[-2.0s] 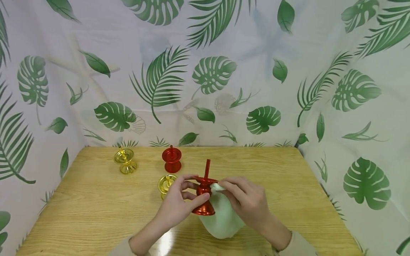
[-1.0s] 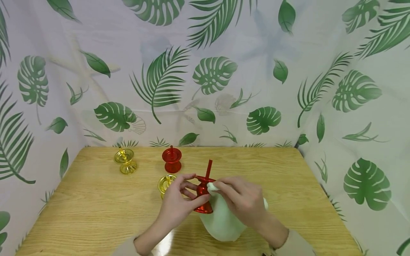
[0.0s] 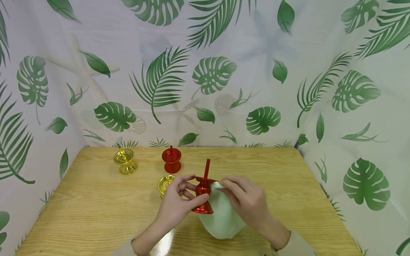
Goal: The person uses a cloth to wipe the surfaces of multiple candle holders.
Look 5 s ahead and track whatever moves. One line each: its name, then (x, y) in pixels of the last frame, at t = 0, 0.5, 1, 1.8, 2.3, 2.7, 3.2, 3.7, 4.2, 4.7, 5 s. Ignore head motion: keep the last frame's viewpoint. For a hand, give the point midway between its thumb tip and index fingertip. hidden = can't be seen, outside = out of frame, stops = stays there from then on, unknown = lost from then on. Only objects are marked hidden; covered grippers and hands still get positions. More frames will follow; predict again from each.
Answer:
red candle holder: (204, 192) (201, 188) (199, 190) (212, 201) (209, 202) (206, 198) (206, 198) (209, 201) (207, 200) stops
light green cloth: (222, 216) (223, 213) (230, 208) (232, 208) (225, 196) (214, 180) (223, 182) (214, 187) (210, 184) (223, 183) (224, 186)
left hand: (209, 181) (207, 177) (206, 185) (218, 196) (216, 195) (215, 192) stops
right hand: (224, 181) (230, 179) (239, 175) (230, 175) (225, 190) (221, 195) (223, 199) (220, 194) (219, 195) (222, 200) (223, 202)

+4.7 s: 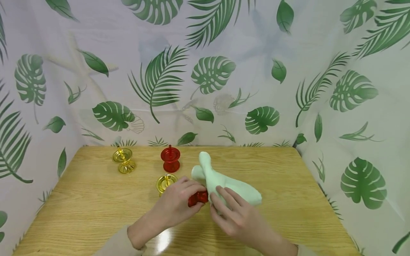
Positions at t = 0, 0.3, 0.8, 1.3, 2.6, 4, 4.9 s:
red candle holder: (202, 197) (204, 199) (206, 204) (208, 203) (207, 181) (207, 182) (210, 185)
light green cloth: (222, 183) (223, 185) (212, 191) (231, 210) (224, 203) (225, 207) (225, 209)
left hand: (211, 192) (212, 193) (213, 197) (213, 198) (212, 174) stops
right hand: (221, 199) (222, 202) (219, 198) (231, 176) (236, 168) (232, 186) (230, 178)

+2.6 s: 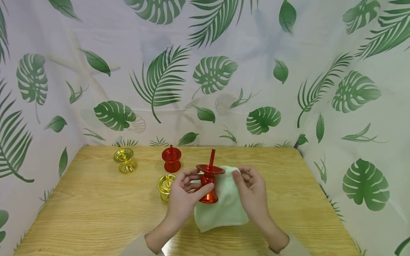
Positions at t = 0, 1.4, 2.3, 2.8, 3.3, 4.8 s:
light green cloth: (226, 204) (226, 207) (226, 209) (225, 213) (225, 205) (224, 211)
right hand: (237, 168) (234, 186) (231, 179) (230, 181) (229, 188) (229, 183)

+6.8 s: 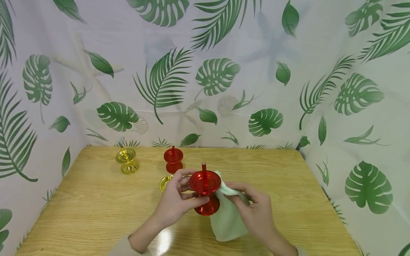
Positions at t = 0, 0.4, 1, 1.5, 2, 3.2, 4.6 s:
red candle holder: (206, 190) (174, 176) (135, 178) (123, 183) (121, 187) stops
light green cloth: (228, 215) (233, 209) (245, 208) stops
left hand: (209, 179) (181, 170) (145, 173) (132, 178) (130, 181) (128, 161) (134, 159)
right hand: (230, 186) (239, 180) (252, 179) stops

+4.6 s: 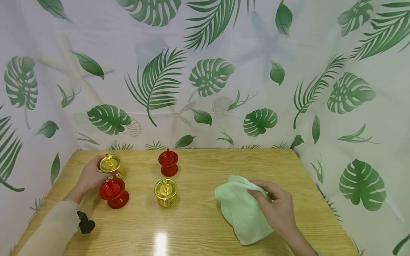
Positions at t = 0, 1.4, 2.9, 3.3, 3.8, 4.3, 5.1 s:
light green cloth: (243, 210) (242, 207) (230, 210) (233, 216) (235, 223) (227, 218) (229, 229)
gold candle holder: (111, 166) (126, 163) (195, 195) (200, 200) (204, 204) (199, 207) (201, 207)
left hand: (127, 162) (141, 157) (204, 187) (208, 191) (213, 195) stops
right hand: (251, 181) (250, 178) (231, 178) (226, 183) (221, 188) (217, 200) (215, 203)

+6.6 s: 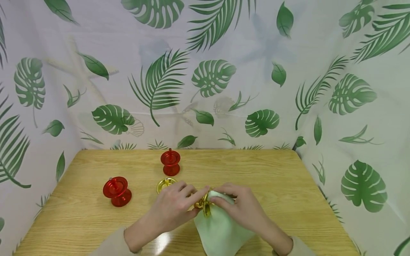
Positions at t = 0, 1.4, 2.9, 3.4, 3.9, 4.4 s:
light green cloth: (222, 227) (225, 226) (220, 215) (215, 221) (213, 231) (213, 231)
right hand: (215, 192) (223, 205) (227, 191) (216, 200) (214, 199) (214, 203)

